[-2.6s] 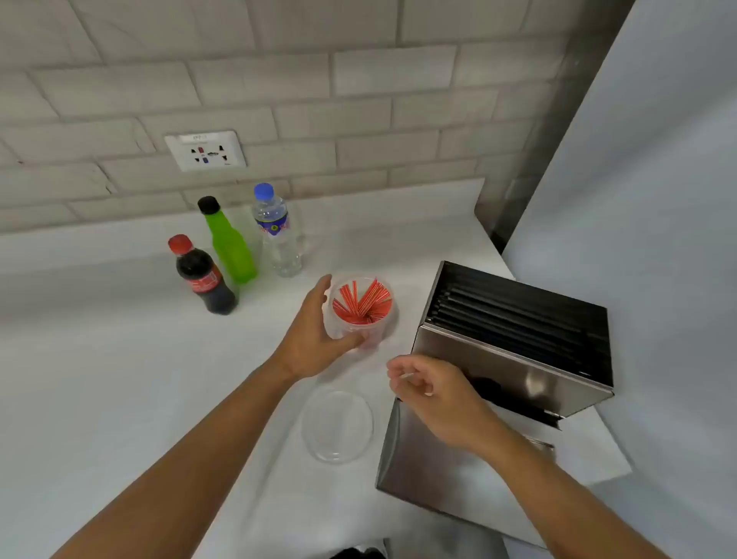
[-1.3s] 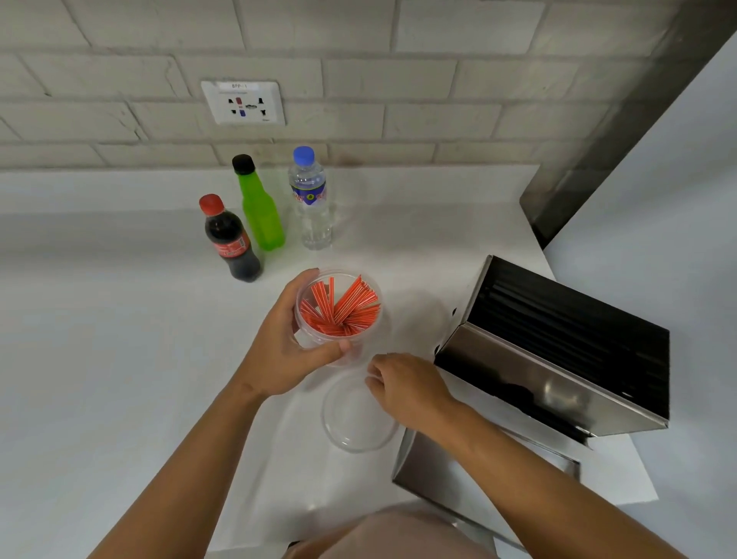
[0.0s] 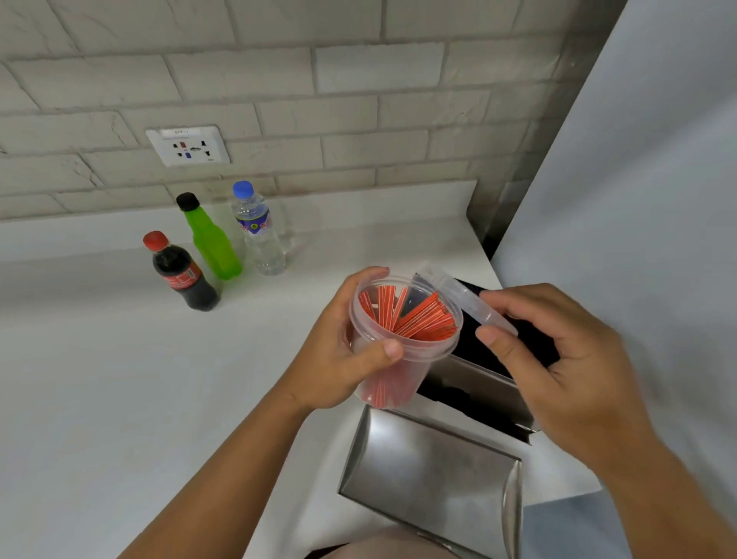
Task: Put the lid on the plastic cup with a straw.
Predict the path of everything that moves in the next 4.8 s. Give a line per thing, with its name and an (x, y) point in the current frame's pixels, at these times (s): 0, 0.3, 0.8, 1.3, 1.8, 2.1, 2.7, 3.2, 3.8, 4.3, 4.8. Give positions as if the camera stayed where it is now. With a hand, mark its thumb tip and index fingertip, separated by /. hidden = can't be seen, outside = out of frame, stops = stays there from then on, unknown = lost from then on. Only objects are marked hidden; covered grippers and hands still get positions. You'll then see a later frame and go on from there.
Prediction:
clear plastic cup with red straws: (400, 349) (430, 349) (450, 349) (451, 338) (442, 330) (444, 329) (445, 330) (453, 326) (459, 334) (454, 299) (449, 322)
clear round plastic lid: (465, 300) (476, 304) (476, 302) (472, 287) (455, 278) (463, 280) (465, 272) (477, 263) (480, 268) (500, 257) (508, 294)
left hand: (405, 332)/(387, 273) (440, 315)/(424, 274) (441, 299)/(422, 255) (433, 281)/(433, 247) (425, 272)/(426, 252) (440, 278)/(431, 248) (437, 269)/(430, 253) (417, 256)/(428, 239) (423, 257)/(434, 243) (432, 293)/(424, 266) (419, 287)/(429, 287)
right hand: (485, 324)/(479, 299) (490, 343)/(479, 309) (488, 346)/(479, 306) (487, 328)/(477, 283) (476, 310)/(465, 280) (459, 318)/(456, 272) (476, 305)/(465, 268) (502, 291)/(489, 260) (520, 292)/(501, 262) (501, 295)/(500, 271) (485, 311)/(472, 244)

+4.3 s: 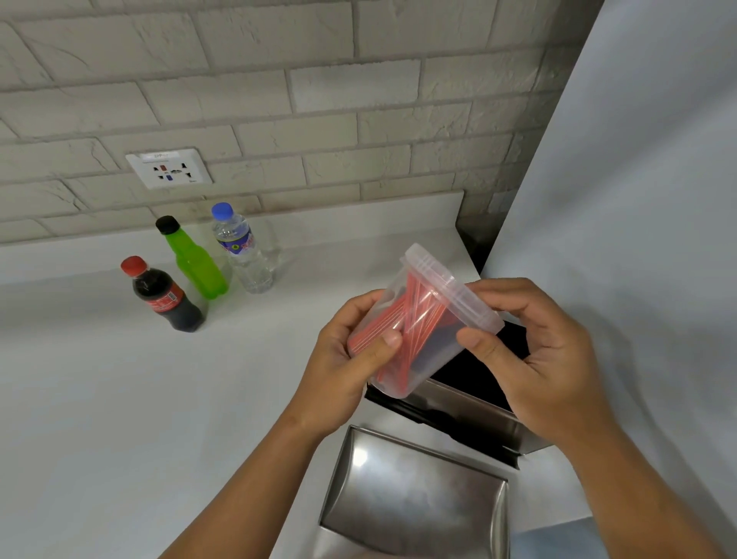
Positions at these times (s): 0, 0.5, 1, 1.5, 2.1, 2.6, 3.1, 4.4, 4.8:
clear plastic cup with red straws: (419, 326) (414, 351) (419, 347) (424, 350) (415, 356) (412, 348) (407, 346) (299, 334) (277, 352)
clear round plastic lid: (454, 288) (457, 329) (471, 331) (473, 333) (458, 336) (458, 328) (450, 325) (299, 321) (277, 340)
left hand: (395, 322)/(393, 290) (384, 314)/(400, 310) (409, 341)/(399, 303) (391, 315)/(405, 311) (382, 313)/(407, 328) (375, 317)/(392, 320) (372, 313)/(389, 320) (258, 310)/(268, 294) (239, 332)/(249, 319)
right hand: (464, 323)/(464, 297) (442, 344)/(434, 270) (458, 317)/(445, 269) (458, 330)/(453, 273) (435, 352)/(436, 277) (441, 328)/(437, 270) (433, 325)/(429, 268) (335, 318)/(322, 301) (306, 349)/(309, 315)

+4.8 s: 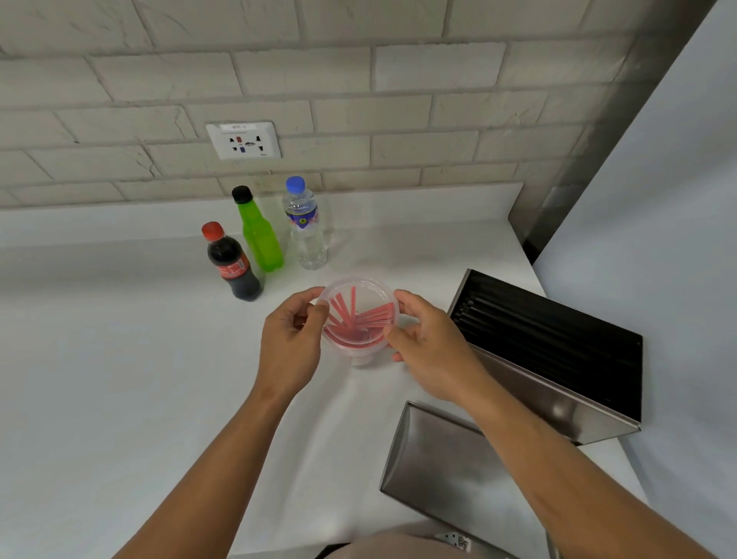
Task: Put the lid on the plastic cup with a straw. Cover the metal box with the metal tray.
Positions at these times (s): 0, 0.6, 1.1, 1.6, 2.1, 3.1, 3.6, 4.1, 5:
clear plastic cup with red straws: (358, 322) (349, 343) stops
clear round plastic lid: (358, 310) (348, 334) stops
shiny metal tray: (466, 478) (466, 478) (466, 478) (466, 478) (475, 481) (526, 476) (547, 430) (557, 371) (531, 317)
left hand: (317, 300)/(327, 289) (315, 323)/(325, 313) (314, 322)/(310, 304) (403, 385)/(410, 378) (434, 470)/(412, 435) (513, 511)/(467, 411) (473, 417)/(446, 386) (474, 349)/(449, 312) (479, 286)/(469, 287)
right hand: (386, 321)/(386, 290) (373, 345)/(363, 326) (378, 353)/(385, 320) (501, 418)/(492, 389) (556, 506)/(561, 475) (598, 526)/(594, 528) (704, 534)/(658, 523) (673, 429)/(682, 394) (604, 341)/(600, 340)

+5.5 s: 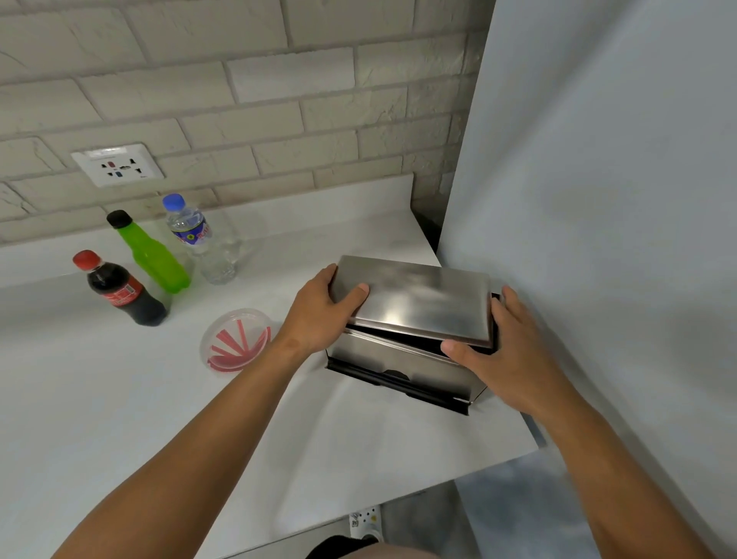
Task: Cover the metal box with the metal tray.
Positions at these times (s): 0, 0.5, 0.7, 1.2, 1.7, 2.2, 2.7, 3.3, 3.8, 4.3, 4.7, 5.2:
left hand: (362, 283)/(355, 273) (367, 287)/(359, 271) (371, 284)/(362, 272) (372, 275)/(362, 267) (372, 287)/(356, 262) (367, 300)/(351, 269) (424, 356)/(424, 302) (438, 359)/(447, 330) (333, 301)/(328, 276) (327, 300)/(331, 281) (384, 299)/(379, 270) (407, 302)/(403, 271)
right hand: (444, 343)/(485, 290) (450, 360)/(494, 294) (452, 351)/(494, 290) (460, 334)/(486, 291) (457, 349)/(481, 300) (452, 372)/(491, 311) (467, 372)/(488, 309) (466, 373)/(470, 335) (385, 330)/(385, 296) (353, 285)/(356, 257) (411, 299)/(420, 283) (435, 309)/(445, 287)

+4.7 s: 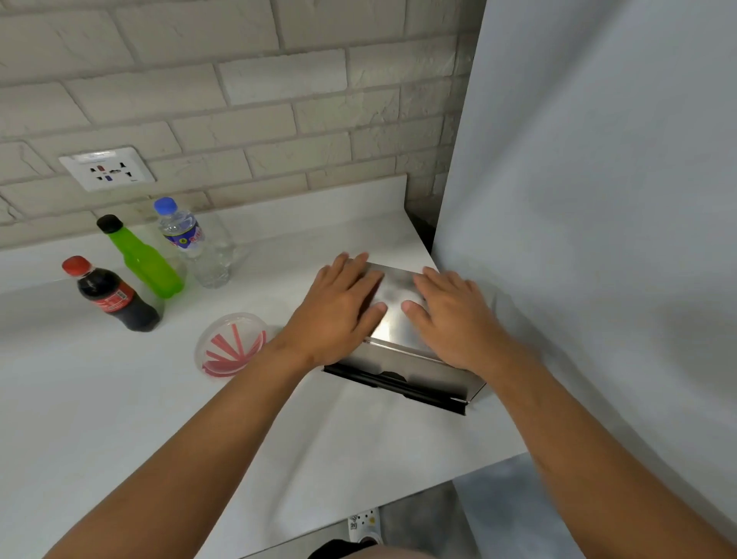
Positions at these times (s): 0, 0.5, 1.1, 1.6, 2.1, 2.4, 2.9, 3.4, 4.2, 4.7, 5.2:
shiny metal tray: (405, 309) (411, 311) (402, 323) (384, 338) (384, 340) (383, 331) (374, 289) (367, 242) (356, 192) (357, 186) (357, 185)
metal box with black straws: (403, 350) (406, 351) (399, 358) (390, 369) (389, 369) (388, 361) (379, 319) (371, 272) (361, 218) (362, 212) (361, 212)
left hand: (382, 302)/(377, 273) (406, 305)/(401, 274) (387, 322)/(361, 285) (372, 379)/(335, 328) (369, 391)/(325, 334) (366, 383)/(323, 326) (356, 330)/(316, 282) (348, 273)/(314, 237) (340, 217)/(310, 189) stops
right hand: (409, 302)/(418, 285) (433, 312)/(443, 289) (418, 353)/(450, 297) (415, 368)/(428, 304) (413, 378)/(441, 311) (413, 368)/(439, 300) (398, 320)/(426, 263) (388, 267)/(414, 221) (373, 213)/(399, 176) (374, 205)/(398, 170) (374, 205)/(399, 169)

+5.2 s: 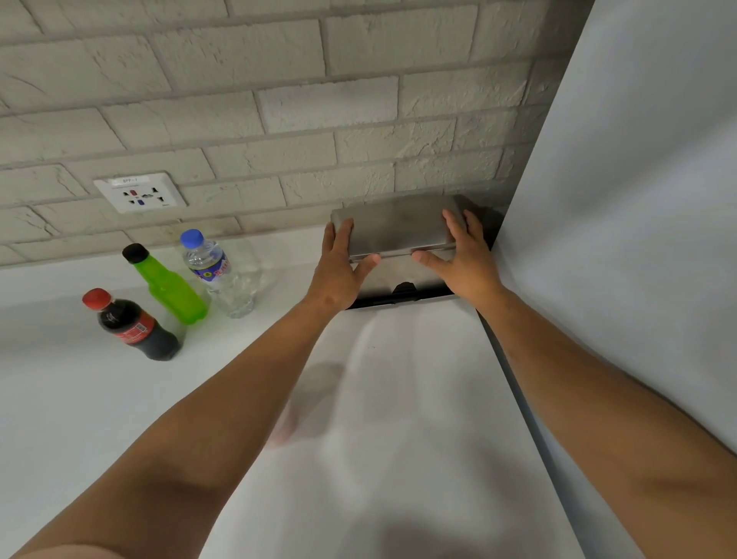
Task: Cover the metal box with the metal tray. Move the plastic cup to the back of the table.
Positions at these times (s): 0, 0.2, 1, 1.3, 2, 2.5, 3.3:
clear plastic cup with red straws: (282, 424) (282, 424) (282, 424) (282, 424) (243, 415) (273, 382) (287, 312)
clear round plastic lid: (246, 404) (246, 404) (246, 404) (246, 404) (243, 403) (273, 372) (286, 300)
left hand: (378, 255)/(348, 220) (365, 267)/(337, 226) (328, 482)/(330, 444) (263, 509)/(266, 466) (197, 459)/(194, 396) (244, 412)/(236, 364) (264, 328)/(254, 295)
right hand: (415, 251)/(447, 210) (429, 259)/(462, 219) (413, 483)/(400, 442) (365, 532)/(354, 475) (243, 460)/(256, 410) (279, 416)/(279, 390) (293, 331)/(296, 323)

